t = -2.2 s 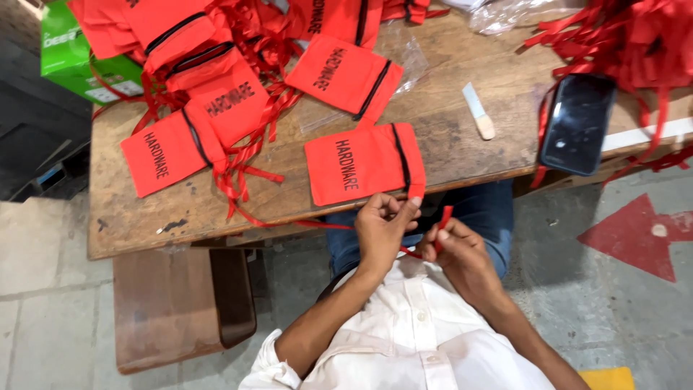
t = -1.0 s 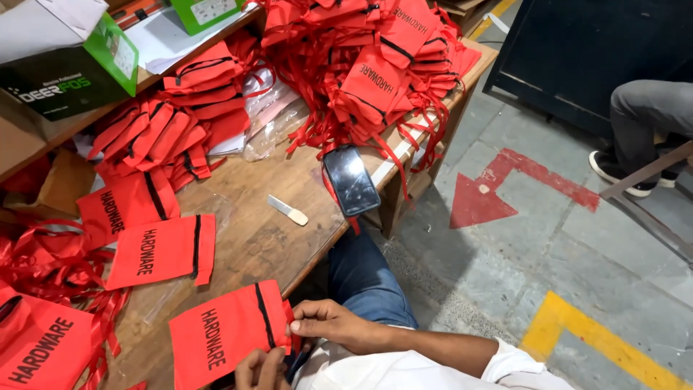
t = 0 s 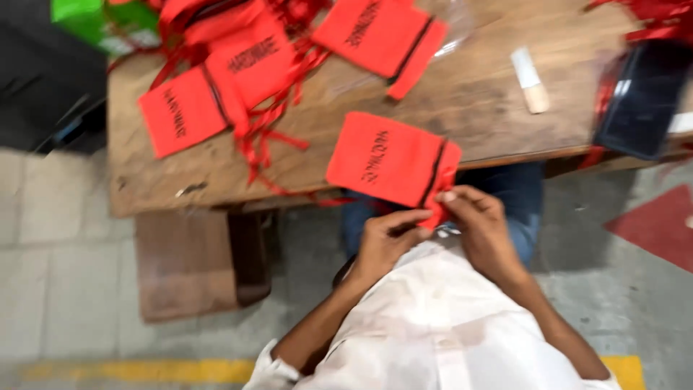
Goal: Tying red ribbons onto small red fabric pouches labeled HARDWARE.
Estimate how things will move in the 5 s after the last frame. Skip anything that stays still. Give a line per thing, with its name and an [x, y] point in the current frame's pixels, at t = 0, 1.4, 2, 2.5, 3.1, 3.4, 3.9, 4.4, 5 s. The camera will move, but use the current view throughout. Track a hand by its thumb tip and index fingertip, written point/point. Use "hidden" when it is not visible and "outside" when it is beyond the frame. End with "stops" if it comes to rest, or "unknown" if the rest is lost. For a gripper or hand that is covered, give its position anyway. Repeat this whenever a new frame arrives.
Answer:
long red ribbon: [439, 208] [442, 244] [442, 242] [440, 242] [443, 242] [444, 242] [437, 224] [435, 226] [432, 240]
left hand: [427, 232]/[428, 215] [425, 221]/[426, 209] [422, 220]/[425, 209] [421, 221]/[425, 210] [422, 224]/[426, 212] [423, 226]/[427, 213] [424, 216]/[426, 208] stops
right hand: [452, 197]/[444, 194] [457, 239]/[462, 259] [457, 237]/[452, 252] [453, 232]/[452, 247] [451, 232]/[460, 239] [448, 228]/[451, 233] [440, 226]/[430, 234] [445, 219]/[442, 237] [439, 215]/[426, 227]

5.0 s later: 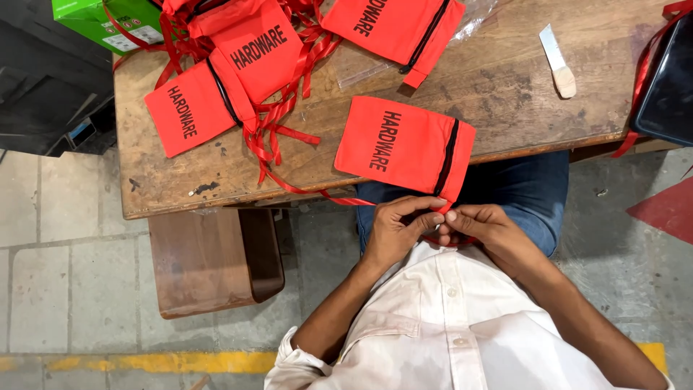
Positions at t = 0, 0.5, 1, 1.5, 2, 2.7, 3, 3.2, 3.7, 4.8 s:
red HARDWARE pouch: [405, 147] [405, 148] [404, 147] [407, 148] [402, 146] [395, 138] [413, 152] [419, 157] [461, 184] [413, 219]
long red ribbon: [446, 238] [430, 242] [436, 241] [428, 204] [351, 200] [360, 211] [352, 213] [361, 221] [446, 233] [424, 204]
left hand: [440, 216]/[441, 201] [423, 208]/[424, 197] [425, 205]/[424, 198] [418, 202]/[415, 194] [428, 210]/[422, 198] [457, 217]/[444, 199] [446, 216]/[451, 205] [454, 231]/[463, 221] [427, 230]/[434, 230] [409, 214]/[426, 201]
right hand: [453, 212]/[440, 225] [447, 218]/[437, 231] [447, 208]/[436, 209] [448, 203]/[445, 190] [436, 214]/[430, 190] [448, 192]/[436, 187] [471, 188]/[473, 173] [481, 192]/[481, 178] [508, 243]/[506, 238] [436, 233]/[438, 225]

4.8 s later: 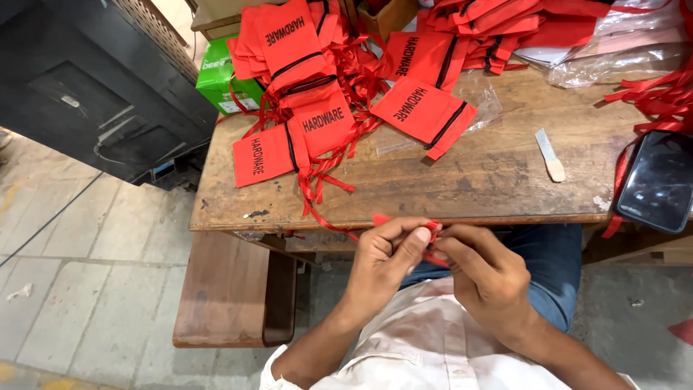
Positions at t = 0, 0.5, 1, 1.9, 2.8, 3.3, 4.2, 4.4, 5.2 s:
red HARDWARE pouch: [424, 238] [444, 275] [443, 276] [445, 263] [449, 253] [458, 245] [452, 259] [456, 257] [454, 248]
long red ribbon: [433, 227] [351, 238] [351, 238] [349, 232] [352, 238] [456, 232] [362, 235] [362, 237] [358, 232]
left hand: [422, 235]/[435, 230] [447, 261]/[442, 248] [435, 247]/[434, 231] [439, 232]/[433, 224] [437, 234]/[441, 227] [446, 248]/[442, 232] [457, 254]/[457, 241] [448, 246]/[448, 232] [451, 236]/[453, 218]
right hand: [441, 250]/[442, 239] [444, 241]/[439, 226] [443, 229]/[445, 225] [448, 243]/[438, 238] [472, 235]/[477, 227] [491, 229]/[488, 223] [468, 244]/[459, 232] [462, 238]/[462, 228] [469, 220]/[459, 217]

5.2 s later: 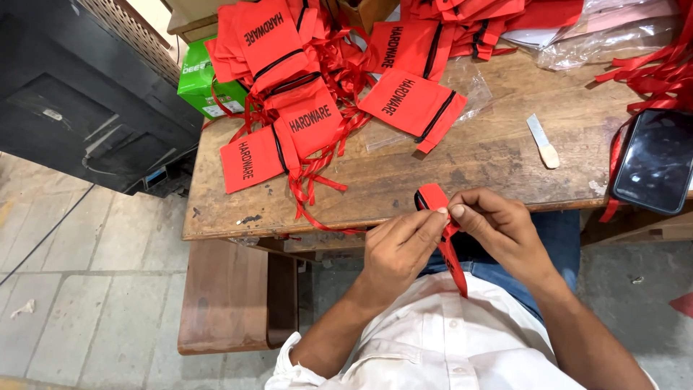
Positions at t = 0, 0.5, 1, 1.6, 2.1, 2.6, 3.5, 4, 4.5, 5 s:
red HARDWARE pouch: [446, 241] [448, 246] [445, 245] [442, 247] [434, 242] [429, 248] [462, 125] [475, 91] stops
long red ribbon: [349, 230] [350, 231] [354, 234] [351, 236] [346, 230] [349, 231] [419, 226] [443, 248] [471, 276] [467, 262]
small knife with pale handle: [542, 142] [542, 142] [542, 142] [542, 142] [542, 142] [542, 142] [542, 142] [540, 140] [538, 138] [546, 237]
left hand: [442, 230]/[442, 212] [444, 226]/[439, 215] [439, 234]/[447, 234] [441, 237]/[449, 234] [436, 234]/[443, 234] [448, 247]/[448, 241] [412, 241]/[410, 231] [433, 270]/[429, 259] [438, 303]/[468, 293] [441, 285]/[465, 281]
right hand: [460, 212]/[451, 209] [459, 219]/[446, 218] [469, 233]/[479, 221] [468, 243]/[474, 238] [464, 257]/[470, 230] [450, 251]/[454, 231] [554, 64]/[551, 70] [509, 126]/[499, 104] [544, 155]/[559, 155] [553, 259]/[560, 254]

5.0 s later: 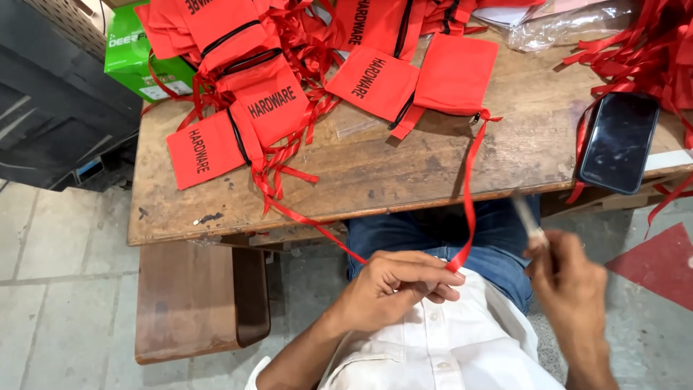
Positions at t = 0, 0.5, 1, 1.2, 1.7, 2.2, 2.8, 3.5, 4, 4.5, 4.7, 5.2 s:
long red ribbon: [457, 260] [465, 278] [439, 242] [433, 244] [451, 236] [450, 295] [461, 297] [455, 266] [456, 259] [449, 251] [449, 251] [333, 238]
small knife with pale handle: [531, 225] [441, 243] [457, 271] [444, 266] [459, 257] [444, 277] [469, 296] [477, 257] [472, 260] [487, 249] [486, 248] [582, 155]
left hand: [430, 285]/[456, 281] [446, 330]/[471, 308] [405, 258]/[441, 246] [399, 265]/[443, 227] [422, 313]/[451, 252] [443, 321]/[425, 281] [436, 320]/[476, 286] [441, 278]/[439, 262] [447, 263]/[436, 259] [448, 269]/[426, 264] [445, 267]/[420, 265] [398, 267]/[378, 216]
right hand: [537, 247]/[544, 241] [471, 281]/[471, 257] [468, 280]/[464, 273] [461, 277]/[458, 270] [476, 279]/[467, 258] [471, 293]/[467, 278] [465, 321]/[470, 312] [492, 275]/[486, 269] [486, 275]/[483, 270] [505, 261]/[500, 259] [510, 257]/[504, 256] [584, 177]/[594, 165]

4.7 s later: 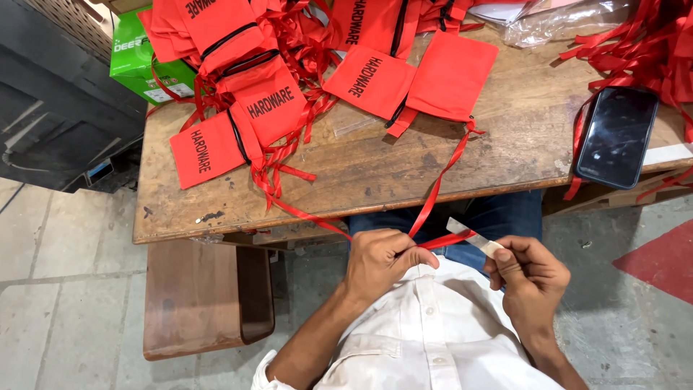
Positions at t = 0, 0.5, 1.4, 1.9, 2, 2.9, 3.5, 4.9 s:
red HARDWARE pouch: [452, 76] [452, 76] [363, 67] [211, 119] stops
red HARDWARE pouch: [370, 83] [370, 83] [370, 83] [370, 83] [386, 94] [398, 141] [398, 141] [414, 156]
long red ribbon: [439, 242] [325, 230] [275, 239] [324, 252] [325, 252] [349, 249] [362, 245] [449, 212]
small knife with pale handle: [476, 239] [567, 145] [503, 127] stops
left hand: [435, 257]/[411, 256] [387, 256]/[369, 208] [321, 243]/[327, 240] [408, 291]/[410, 283] [406, 292]/[411, 282] [428, 244]/[441, 259] [447, 243]/[442, 261] [416, 215]/[420, 205]
right hand: [500, 247]/[494, 246] [569, 166]/[580, 154] [433, 11]/[423, 34] [275, 103]/[285, 71] [331, 91]/[335, 79] [463, 198]/[458, 185] [464, 223]/[449, 225] [460, 201]/[447, 203]

